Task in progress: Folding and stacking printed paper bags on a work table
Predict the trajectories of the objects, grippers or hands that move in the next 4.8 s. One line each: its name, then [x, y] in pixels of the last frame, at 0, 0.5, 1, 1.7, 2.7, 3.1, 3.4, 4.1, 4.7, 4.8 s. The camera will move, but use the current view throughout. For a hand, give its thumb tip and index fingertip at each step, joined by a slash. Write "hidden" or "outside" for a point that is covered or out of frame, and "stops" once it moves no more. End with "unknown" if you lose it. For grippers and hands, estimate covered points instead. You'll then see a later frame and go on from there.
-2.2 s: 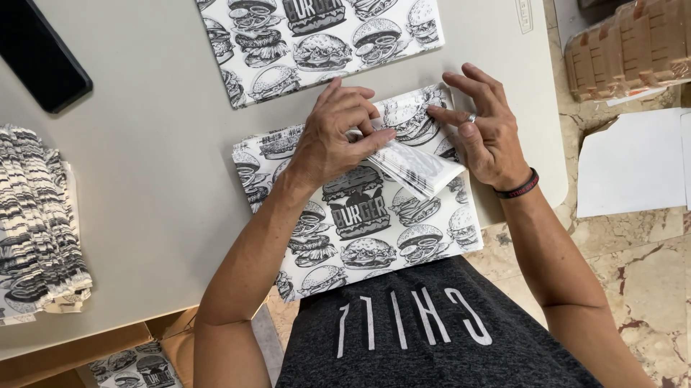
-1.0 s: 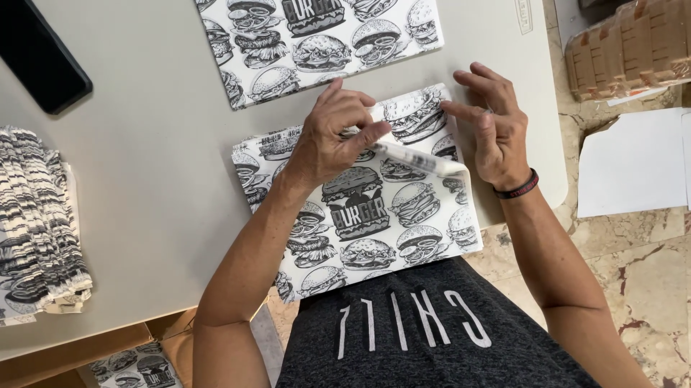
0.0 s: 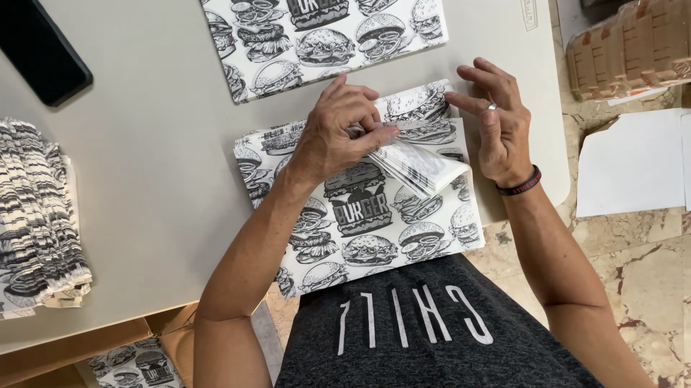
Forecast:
left hand: [394, 135]/[372, 134] [396, 137]/[388, 124] [397, 129]/[390, 127] [395, 139]/[376, 137] [392, 133]/[382, 114] [395, 134]/[375, 138] [395, 136]/[375, 133] [390, 134]/[378, 142] stops
right hand: [490, 112]/[448, 100] [452, 136]/[456, 140] [460, 161]/[430, 157] [464, 130]/[430, 111] [492, 110]/[452, 98] [468, 116]/[439, 105] [468, 124]/[434, 106] [469, 116]/[439, 103] [486, 112]/[446, 102] [476, 110]/[444, 100]

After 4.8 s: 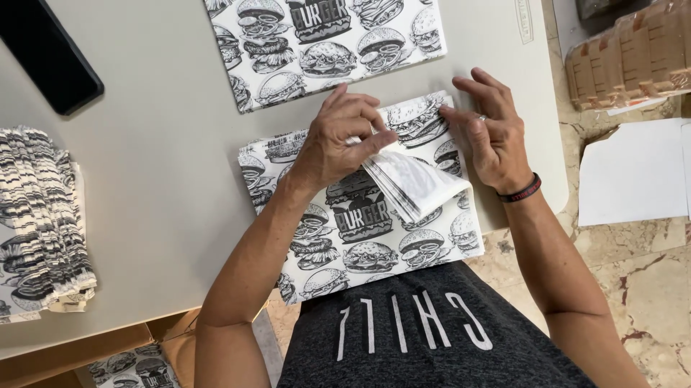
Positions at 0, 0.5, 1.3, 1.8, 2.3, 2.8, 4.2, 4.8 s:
left hand: [392, 143]/[376, 151] [396, 146]/[383, 125] [395, 144]/[375, 144] [393, 138]/[373, 145] [393, 143]/[372, 144] [395, 148]/[387, 141] [397, 148]/[384, 122] [396, 145]/[375, 146]
right hand: [473, 120]/[442, 111] [483, 124]/[448, 105] [473, 126]/[441, 112] [468, 123]/[440, 110] [492, 120]/[453, 102] [492, 123]/[452, 105] [486, 126]/[450, 102] [466, 121]/[439, 110]

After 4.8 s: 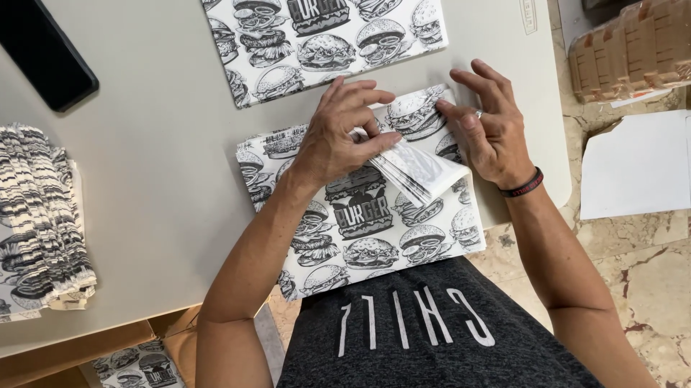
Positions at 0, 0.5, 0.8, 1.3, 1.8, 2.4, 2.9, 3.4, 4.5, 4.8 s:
left hand: [396, 140]/[375, 141] [396, 146]/[376, 140] [396, 138]/[393, 117] [392, 137]/[394, 126] [391, 139]/[400, 129] [382, 138]/[380, 148] [395, 142]/[375, 145] [396, 141]/[377, 145] [392, 137]/[415, 120] [390, 139]/[408, 130]
right hand: [467, 115]/[439, 104] [493, 116]/[452, 96] [490, 116]/[449, 99] [491, 135]/[462, 104] [450, 148]/[448, 141] [468, 128]/[439, 107] [464, 126]/[436, 109] [444, 127]/[452, 96] [432, 132]/[456, 140] [423, 149]/[443, 143]

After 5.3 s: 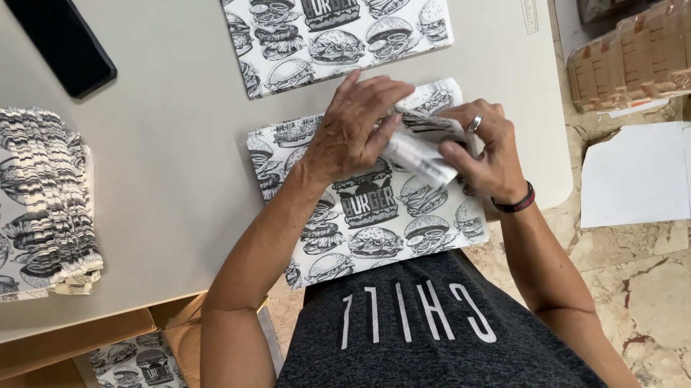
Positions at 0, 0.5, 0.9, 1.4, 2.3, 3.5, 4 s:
left hand: [396, 119]/[408, 90] [381, 109]/[384, 134] [401, 128]/[384, 134] [402, 131]/[400, 94] [402, 123]/[390, 113] [404, 128]/[385, 132] [405, 131]/[391, 124]
right hand: [443, 143]/[432, 126] [478, 127]/[449, 94] [464, 123]/[435, 102] [490, 102]/[454, 97] [502, 102]/[460, 89] [479, 104]/[449, 96] [479, 116]/[444, 96]

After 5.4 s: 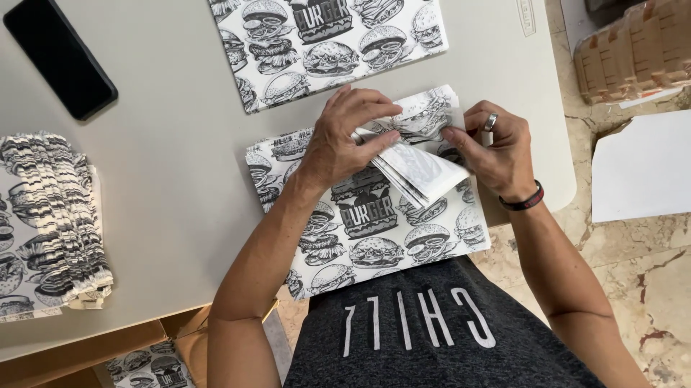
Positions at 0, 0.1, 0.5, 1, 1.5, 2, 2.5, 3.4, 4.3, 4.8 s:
left hand: [399, 134]/[398, 114] [400, 136]/[402, 117] [397, 138]/[395, 133] [383, 148]/[389, 146] [376, 138]/[393, 117] [395, 145]/[381, 148] [401, 147]/[389, 113] [402, 147]/[390, 106] [399, 143]/[395, 110] [400, 142]/[384, 142]
right hand: [445, 129]/[452, 135] [445, 128]/[451, 135] [443, 129]/[453, 134] [451, 126]/[453, 131] [458, 171]/[430, 174] [459, 136]/[439, 111] [486, 130]/[458, 97] [491, 125]/[459, 94] [494, 120]/[457, 97] [467, 131]/[437, 111]

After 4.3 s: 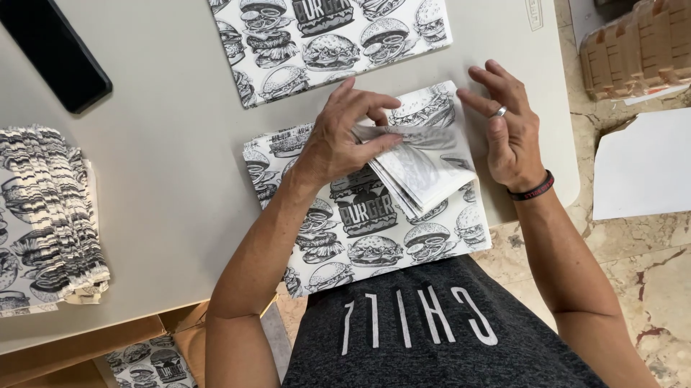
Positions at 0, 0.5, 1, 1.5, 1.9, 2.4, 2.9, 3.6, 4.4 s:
left hand: [399, 141]/[397, 108] [401, 141]/[384, 140] [395, 139]/[380, 145] [401, 141]/[382, 137] [398, 134]/[381, 140] [401, 139]/[385, 129] [399, 133]/[379, 137] stops
right hand: [497, 120]/[459, 95] [470, 130]/[439, 109] [481, 122]/[449, 107] [479, 125]/[446, 105] [479, 121]/[447, 109] [484, 127]/[452, 101] [474, 125]/[443, 109] stops

